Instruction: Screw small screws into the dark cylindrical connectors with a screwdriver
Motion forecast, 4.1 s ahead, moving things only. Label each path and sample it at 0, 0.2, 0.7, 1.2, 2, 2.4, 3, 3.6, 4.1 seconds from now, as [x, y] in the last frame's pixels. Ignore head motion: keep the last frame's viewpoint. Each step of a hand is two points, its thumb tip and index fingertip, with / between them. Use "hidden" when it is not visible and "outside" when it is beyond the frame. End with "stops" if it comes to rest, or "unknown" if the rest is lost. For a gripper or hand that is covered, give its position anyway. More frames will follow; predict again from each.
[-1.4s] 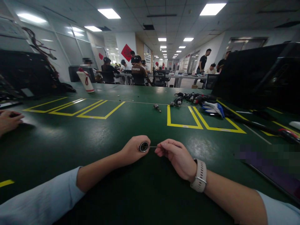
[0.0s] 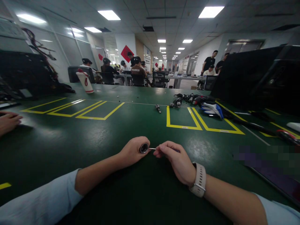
purple-handled screwdriver: [158, 149] [158, 149] [163, 149] [170, 146] [170, 145] [171, 144] [170, 145] [170, 145] [168, 143]
dark cylindrical connector: [143, 148] [144, 148] [143, 148] [144, 148] [137, 139] [136, 139] [135, 137] [136, 138] [137, 139]
left hand: [148, 150]/[147, 150] [149, 150]/[147, 150] [152, 153]/[146, 150] [151, 149]/[150, 151] [148, 147]/[143, 149] [149, 148]/[143, 147] [143, 147]/[141, 147] [142, 139]/[143, 141] [143, 146]/[142, 142]
right hand: [160, 147]/[157, 151] [161, 145]/[158, 149] [162, 145]/[158, 150] [174, 136]/[174, 143] [174, 135]/[173, 143] [174, 135]/[172, 142] [173, 135]/[172, 142] [174, 135]/[172, 142] [171, 135]/[167, 142]

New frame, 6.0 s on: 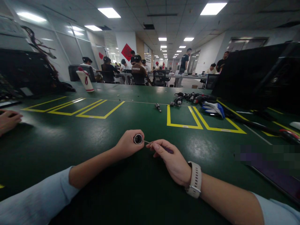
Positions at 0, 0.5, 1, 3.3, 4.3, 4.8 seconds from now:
purple-handled screwdriver: [160, 147] [160, 141] [168, 141] hidden [192, 147] [191, 149]
dark cylindrical connector: [138, 139] [136, 137] [151, 146] [143, 127] [153, 141] [154, 141]
left hand: [144, 143]/[142, 143] [144, 147]/[141, 141] [156, 155]/[156, 148] [146, 134]/[145, 123] [155, 148]/[157, 137] [156, 146]/[157, 135]
right hand: [155, 145]/[149, 146] [164, 137]/[160, 142] [161, 140]/[159, 139] unknown

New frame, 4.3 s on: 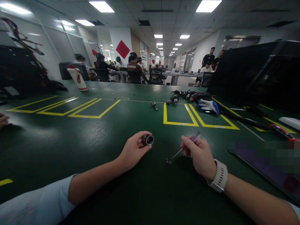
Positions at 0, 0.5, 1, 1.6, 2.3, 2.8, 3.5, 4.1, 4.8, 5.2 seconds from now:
purple-handled screwdriver: [187, 144] [185, 147] [181, 142] [168, 157] [169, 159] [180, 155] [185, 147] [176, 150] [171, 162] [170, 163]
small screw: [170, 162] [170, 163] [159, 146] [153, 146] hidden hidden hidden hidden hidden hidden
small screw: [167, 162] [167, 162] [167, 162] hidden hidden hidden [168, 164] [157, 144] hidden hidden
right hand: [182, 137]/[181, 148] [177, 143]/[178, 154] [179, 138]/[176, 142] [164, 161]/[156, 154] [165, 163]/[155, 156] [172, 154]/[167, 159] [177, 140]/[177, 153] [170, 150]/[164, 150] [165, 164]/[157, 160] [165, 165]/[158, 161]

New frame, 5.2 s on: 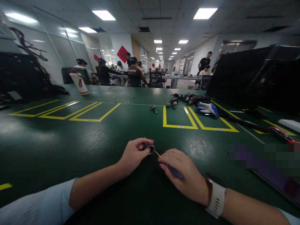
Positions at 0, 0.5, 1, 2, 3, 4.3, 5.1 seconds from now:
purple-handled screwdriver: [169, 166] [166, 168] [188, 151] [183, 150] [170, 161] [165, 168] [178, 165]
dark cylindrical connector: [149, 149] [149, 149] [149, 149] [150, 146] [151, 149] [137, 116] [150, 132]
left hand: [152, 149]/[154, 143] [152, 150]/[154, 144] [152, 150]/[154, 144] [153, 151]/[153, 140] [152, 150]/[154, 144] [139, 118]/[140, 113] [156, 138]/[152, 131]
right hand: [163, 168]/[157, 165] [162, 169]/[154, 166] [180, 143]/[180, 157] [174, 143]/[176, 155] [165, 163]/[158, 160] [162, 171]/[153, 169] [172, 170]/[163, 165]

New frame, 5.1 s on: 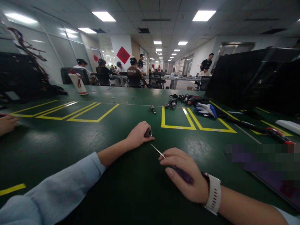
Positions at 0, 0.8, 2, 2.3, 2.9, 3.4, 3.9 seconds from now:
purple-handled screwdriver: [173, 166] [174, 164] [167, 154] [173, 159] [167, 155] stops
dark cylindrical connector: [148, 133] [151, 150] [151, 154] [151, 154] [150, 155] [149, 153] [149, 153]
left hand: [154, 139]/[150, 132] [158, 153]/[154, 151] [152, 155]/[153, 156] stops
right hand: [168, 171]/[159, 166] [169, 165]/[162, 165] [170, 151]/[164, 156] [169, 156]/[162, 160] [172, 151]/[165, 156] [169, 152]/[161, 155] [169, 152]/[162, 154]

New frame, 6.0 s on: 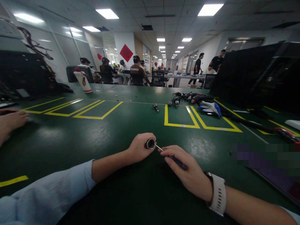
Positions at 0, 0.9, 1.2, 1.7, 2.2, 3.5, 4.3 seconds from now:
purple-handled screwdriver: [172, 157] [174, 141] [167, 129] [183, 114] [182, 114] [166, 123] [162, 125]
dark cylindrical connector: [150, 144] [152, 137] [162, 128] [180, 115] [180, 114] [182, 117] [182, 117]
dark cylindrical connector: [156, 108] [156, 108] [156, 108] [156, 108] [157, 103] [154, 134] [151, 133]
left hand: [155, 145]/[153, 146] [158, 142]/[157, 135] [162, 135]/[165, 122] [155, 113]/[153, 107] [158, 109]/[158, 110] [149, 137]/[157, 133] [145, 133]/[151, 132]
right hand: [168, 160]/[159, 155] [172, 145]/[167, 145] [159, 132]/[160, 125] [179, 115]/[180, 112] [179, 117]/[179, 112] [164, 125]/[161, 118] [158, 131]/[156, 124]

